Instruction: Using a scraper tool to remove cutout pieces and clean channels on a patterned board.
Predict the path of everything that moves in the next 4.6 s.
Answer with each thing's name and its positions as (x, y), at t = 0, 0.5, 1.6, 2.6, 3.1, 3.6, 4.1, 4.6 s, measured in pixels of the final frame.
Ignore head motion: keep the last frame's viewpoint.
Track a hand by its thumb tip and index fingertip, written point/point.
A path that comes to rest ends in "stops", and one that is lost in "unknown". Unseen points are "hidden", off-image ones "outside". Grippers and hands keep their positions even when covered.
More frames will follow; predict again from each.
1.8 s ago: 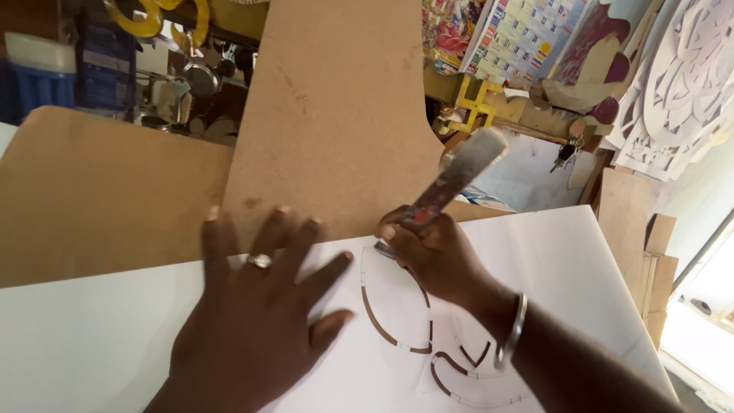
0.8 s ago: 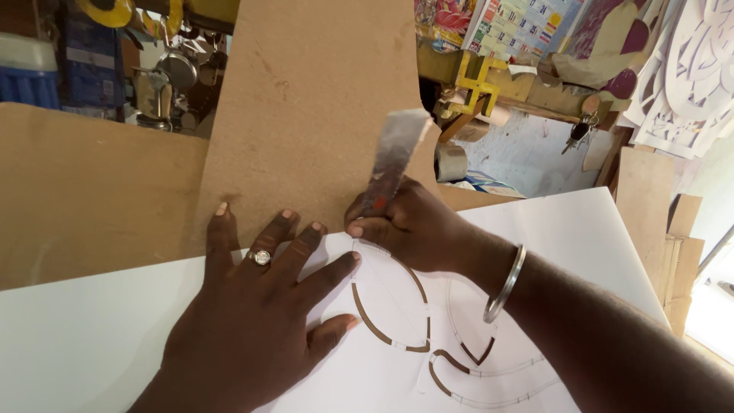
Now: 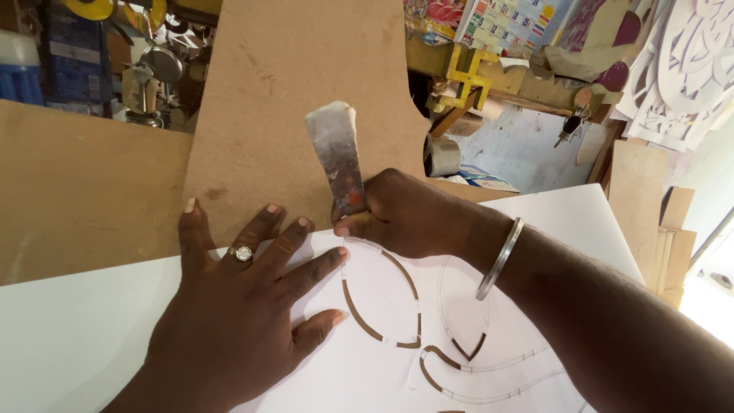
flat metal scraper blade: (341, 163) (352, 164) (376, 164) (341, 172) (356, 176) (397, 157) (396, 164) (435, 183)
left hand: (335, 316)/(333, 252) (334, 317)/(333, 251) (336, 321)/(336, 257) (338, 318)/(339, 257) (338, 318)/(342, 256) (337, 318)/(340, 254) (346, 302)/(336, 231) (349, 254)/(346, 236)
right hand: (338, 230)/(364, 229) (350, 233)/(373, 232) (342, 234)/(349, 234) (344, 239)/(365, 238) (358, 240)/(383, 241) (361, 223)/(375, 233) (360, 230)/(365, 236) (374, 231)/(372, 237)

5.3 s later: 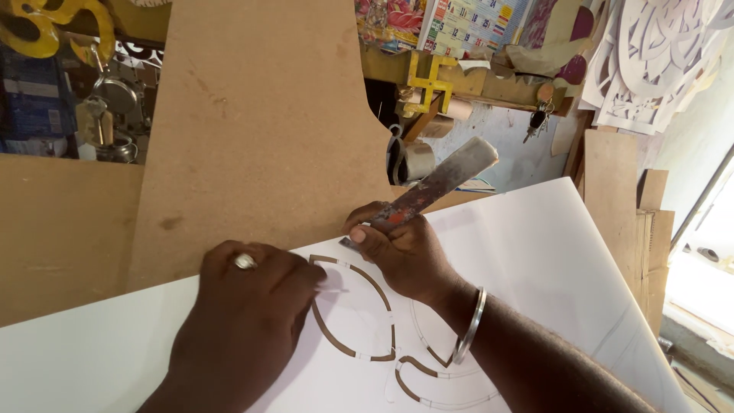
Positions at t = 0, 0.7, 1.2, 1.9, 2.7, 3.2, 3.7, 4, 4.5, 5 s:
flat metal scraper blade: (430, 190) (428, 190) (427, 190) (398, 213) (389, 203) (387, 207) (385, 205) (379, 204) (371, 205) (397, 215)
left hand: (306, 298)/(317, 278) (305, 358)/(279, 354) (314, 336)/(299, 281) (310, 341)/(296, 283) (309, 345)/(293, 289) (311, 348)/(294, 292) (311, 344)/(295, 289) (311, 345)/(295, 291) (311, 343)/(290, 297) (309, 342)/(288, 286)
right hand: (354, 229)/(350, 236) (354, 229)/(350, 237) (352, 230)/(349, 237) (329, 249)/(327, 260) (320, 246)/(325, 275) (317, 248)/(322, 270) (318, 250)/(323, 274) (317, 253)/(323, 278) (314, 259)/(325, 286) (318, 257)/(324, 277)

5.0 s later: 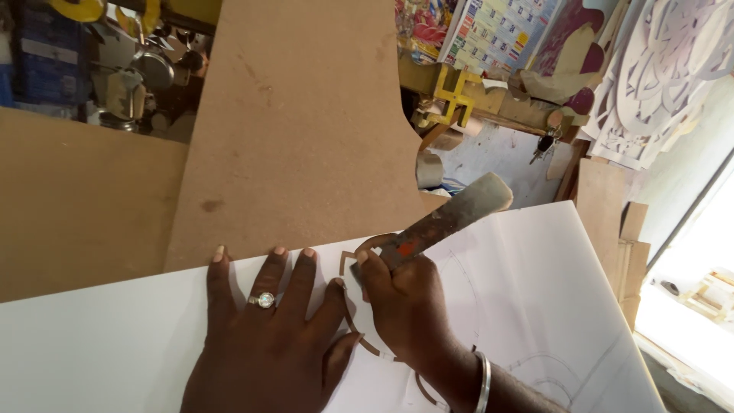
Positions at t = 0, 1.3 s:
flat metal scraper blade: (439, 223) (418, 207)

